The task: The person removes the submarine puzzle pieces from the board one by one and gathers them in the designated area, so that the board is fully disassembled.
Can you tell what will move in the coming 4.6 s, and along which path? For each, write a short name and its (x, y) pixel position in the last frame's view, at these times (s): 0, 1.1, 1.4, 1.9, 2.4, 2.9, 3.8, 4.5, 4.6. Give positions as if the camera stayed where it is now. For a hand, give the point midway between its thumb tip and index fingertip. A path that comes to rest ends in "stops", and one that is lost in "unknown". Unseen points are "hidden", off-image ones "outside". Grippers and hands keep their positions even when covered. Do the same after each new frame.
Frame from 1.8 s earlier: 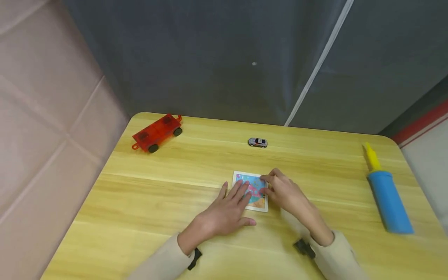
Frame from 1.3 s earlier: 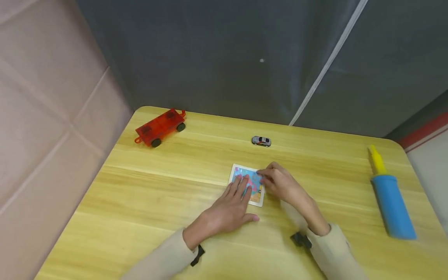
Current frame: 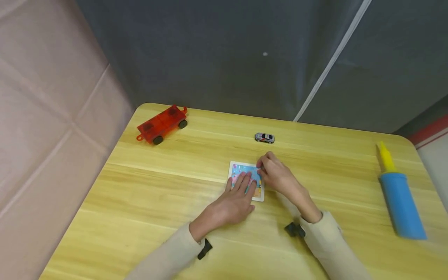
blue corner puzzle piece with pink spot: (256, 172) (256, 173) (281, 172) (299, 177) (319, 183) stops
left hand: (255, 194) (255, 196) (255, 195) (256, 196) (257, 197) (249, 193) stops
right hand: (259, 171) (257, 169) (283, 168) unknown

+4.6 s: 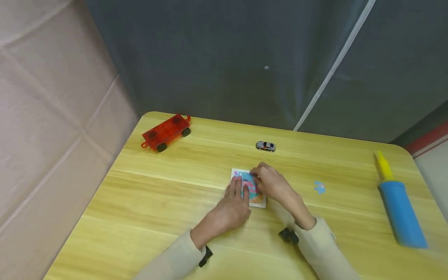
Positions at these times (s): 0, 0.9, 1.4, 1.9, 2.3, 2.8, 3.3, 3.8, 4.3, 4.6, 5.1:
blue edge puzzle piece with dark mark: (247, 177) (248, 177) (247, 176) (293, 179) (299, 183) stops
right hand: (253, 179) (253, 175) (253, 174) (299, 177) (307, 181) (303, 181) unknown

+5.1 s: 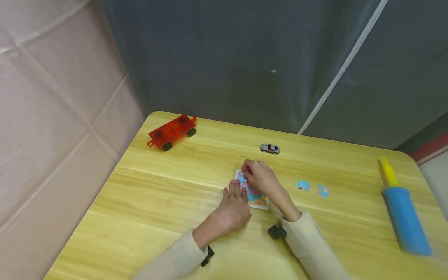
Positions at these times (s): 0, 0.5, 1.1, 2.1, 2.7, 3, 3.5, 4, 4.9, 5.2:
blue and purple corner puzzle piece: (242, 177) (286, 180) (282, 180) hidden hidden hidden (283, 181) stops
pink and blue submarine tail puzzle piece: (262, 191) (262, 191) (262, 191) (263, 191) (261, 190) (261, 190) (286, 192) (326, 207) stops
left hand: (248, 201) (248, 203) (248, 201) (257, 209) stops
right hand: (245, 173) (289, 178) (287, 178) (267, 189) (266, 189) (266, 189) (293, 192) (333, 205) unknown

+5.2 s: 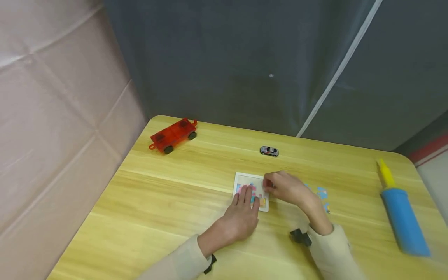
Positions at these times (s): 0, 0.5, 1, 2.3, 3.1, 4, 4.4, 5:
pink submarine body puzzle piece: (253, 190) (253, 190) (250, 191) (304, 204) stops
pink and blue submarine nose puzzle piece: (239, 187) (239, 187) (239, 187) (239, 187) (239, 187) (241, 188) (241, 188) (266, 188)
left hand: (258, 209) (257, 210) (251, 209) (249, 209) (250, 209) (247, 210) (244, 217) (243, 221)
right hand: (266, 191) (255, 189) (252, 188) (308, 196) (276, 183) (246, 188) (245, 189) (269, 185)

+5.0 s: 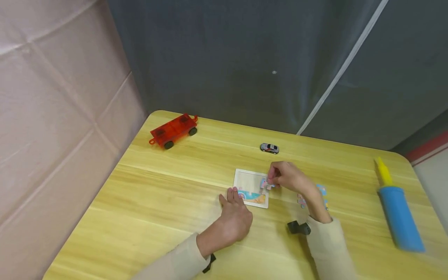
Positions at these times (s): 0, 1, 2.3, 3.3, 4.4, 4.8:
pink and blue submarine nose puzzle piece: (267, 185) (284, 195) hidden hidden (284, 197) (284, 197)
orange corner puzzle piece: (261, 199) (261, 199) (260, 199) (262, 201) (327, 223) (325, 219)
left hand: (243, 217) (242, 218) (256, 212) (254, 217) stops
right hand: (269, 182) (286, 192) (259, 198) (263, 194) (331, 219) (327, 213)

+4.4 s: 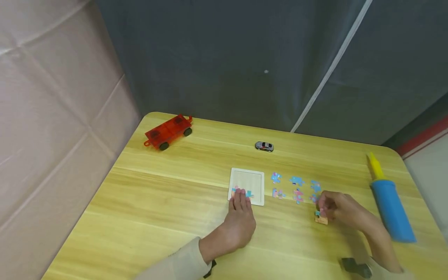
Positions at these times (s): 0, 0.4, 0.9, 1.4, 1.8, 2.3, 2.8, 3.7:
right hand: (326, 214) (322, 209) (323, 210) (323, 208) (321, 212) (309, 201) (249, 198) (248, 194)

